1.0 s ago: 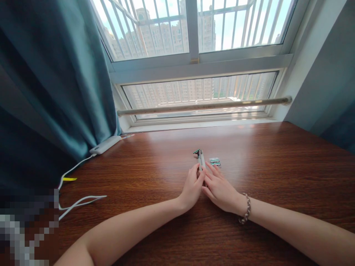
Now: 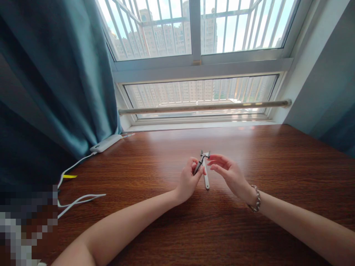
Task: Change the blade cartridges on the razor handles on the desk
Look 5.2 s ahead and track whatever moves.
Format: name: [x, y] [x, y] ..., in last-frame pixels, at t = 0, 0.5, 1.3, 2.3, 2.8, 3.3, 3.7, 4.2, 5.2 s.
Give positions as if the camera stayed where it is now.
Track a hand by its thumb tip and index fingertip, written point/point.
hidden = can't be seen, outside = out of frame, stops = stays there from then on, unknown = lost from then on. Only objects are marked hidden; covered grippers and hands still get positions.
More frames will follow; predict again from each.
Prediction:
black and silver razor handle: [199, 165] [203, 172] [203, 172] [201, 171] [192, 167] [187, 178] [189, 180] [190, 183] [195, 185]
white toothbrush: [206, 173] [206, 173] [206, 173] [206, 173] [206, 173] [206, 173] [203, 170] [209, 170] [225, 175]
black and green blade cartridge: [209, 155] [212, 160] [212, 160] [214, 155] [210, 176] [214, 177] [211, 179] stops
left hand: [205, 167]/[202, 167] [202, 163]/[210, 174] [204, 164]/[205, 179] [201, 162]/[205, 178] [194, 156]/[200, 164] [188, 166]/[195, 173] [192, 168]/[198, 175] [191, 169]/[202, 179] [199, 187]/[201, 190]
right hand: [211, 166]/[210, 158] [212, 165]/[208, 155] [213, 168]/[208, 156] [216, 162]/[211, 150] [212, 180]/[204, 168] [220, 183]/[209, 175] [206, 179]/[205, 182] [210, 181]/[210, 183] [236, 181]/[240, 186]

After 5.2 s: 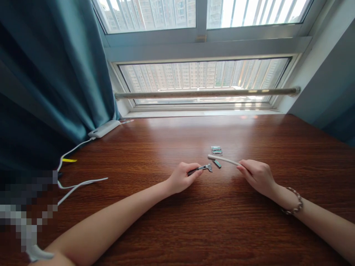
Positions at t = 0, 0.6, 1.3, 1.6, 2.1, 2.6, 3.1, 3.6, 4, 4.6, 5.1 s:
white toothbrush: [229, 161] [228, 160] [225, 169] [225, 165] [226, 162] [221, 165] [221, 165] [226, 161] [223, 162] [226, 160] [221, 165]
left hand: [202, 171]/[203, 175] [201, 168]/[201, 172] [199, 166]/[200, 171] [198, 164]/[199, 170] [202, 166]/[205, 166] [202, 166]/[203, 169] [200, 165]/[209, 166] [198, 165]/[205, 167] [198, 164]/[201, 169] [197, 164]/[204, 168] [197, 164]/[204, 164]
right hand: [238, 167]/[241, 171] [238, 166]/[240, 171] [237, 173]/[237, 174] [238, 171]/[237, 173] [238, 172]/[231, 168] [234, 174]/[229, 172] [235, 173]/[229, 170] [236, 171]/[231, 168] [236, 173]/[230, 170] [236, 171]/[232, 169] [235, 174]/[230, 171]

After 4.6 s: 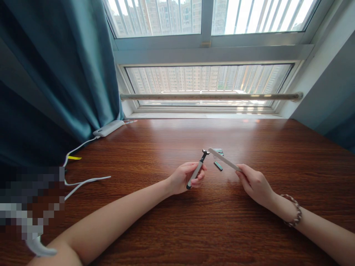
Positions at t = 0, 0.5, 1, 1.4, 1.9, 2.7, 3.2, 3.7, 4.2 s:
white toothbrush: [227, 163] [222, 168] [225, 165] [228, 162] [228, 163] [228, 165] stops
left hand: [199, 166]/[205, 170] [199, 165]/[206, 166] [199, 165]/[204, 171] [199, 167]/[205, 173] [199, 164]/[205, 170] [201, 167]/[201, 164] stops

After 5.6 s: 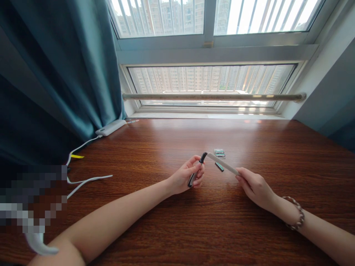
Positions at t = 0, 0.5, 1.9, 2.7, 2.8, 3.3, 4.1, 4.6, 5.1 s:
black and silver razor handle: [196, 169] [196, 169] [196, 172] [198, 176] [198, 175] [191, 159] [189, 161] [191, 157] [191, 157]
white toothbrush: [226, 166] [227, 166] [226, 165] [224, 165] [225, 163] [229, 158] [228, 160] [211, 174] [192, 162]
left hand: [200, 164]/[202, 164] [200, 162]/[203, 163] [202, 166]/[208, 172] [202, 169]/[210, 177] [202, 168]/[210, 174] [193, 155]/[192, 152] [193, 158]/[192, 160] [207, 170]/[209, 170] [198, 159]/[196, 167]
right hand: [239, 177]/[235, 176] [240, 176]/[236, 175] [239, 178]/[234, 177] [237, 177]/[230, 175] [237, 175]/[231, 175] [240, 171]/[235, 173] [240, 172]/[236, 174] [215, 174]/[212, 184] [222, 173]/[216, 164]

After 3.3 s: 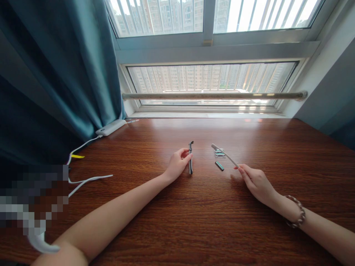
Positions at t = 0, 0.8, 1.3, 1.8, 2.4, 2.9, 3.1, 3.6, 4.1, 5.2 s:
white toothbrush: [229, 157] [228, 159] [211, 173] [192, 161] [204, 167] [207, 168] [207, 167] [211, 170] [205, 167] [207, 167]
black and green blade cartridge: [220, 166] [220, 166] [220, 166] [219, 165] [224, 153] stops
left hand: [193, 155]/[192, 152] [193, 157]/[192, 160] [207, 169]/[209, 169] [198, 158]/[196, 167] [205, 168]/[208, 174] [208, 174]/[204, 179] [208, 174]/[204, 179] [211, 178]/[207, 182] [208, 172]/[204, 178] [209, 174]/[205, 180]
right hand: [240, 170]/[235, 172] [240, 171]/[236, 173] [215, 173]/[212, 183] [222, 172]/[216, 163] [227, 156]/[220, 152] [233, 151]/[222, 151] [231, 153]/[222, 152] [229, 155]/[223, 154] [229, 156]/[223, 155] [223, 162]/[221, 148]

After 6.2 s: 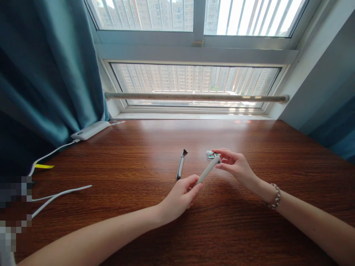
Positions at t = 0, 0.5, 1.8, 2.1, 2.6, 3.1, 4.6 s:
white toothbrush: [203, 176] [200, 174] [202, 175] [200, 173] [198, 172] [195, 170] [195, 172]
black and green blade cartridge: [218, 158] [221, 155] [218, 159] [217, 159] [218, 158] [211, 159] [210, 161]
left hand: [203, 183]/[202, 189] [202, 182]/[202, 188] [202, 182]/[204, 185] [200, 179]/[203, 183] [200, 178]/[202, 182] [197, 175]/[200, 179] [198, 173]/[200, 180]
right hand: [216, 165]/[213, 151] [219, 160]/[215, 150] [215, 166]/[213, 154] [215, 168]/[213, 154] [216, 165]/[214, 152] [217, 163]/[211, 156] [212, 167]/[207, 163]

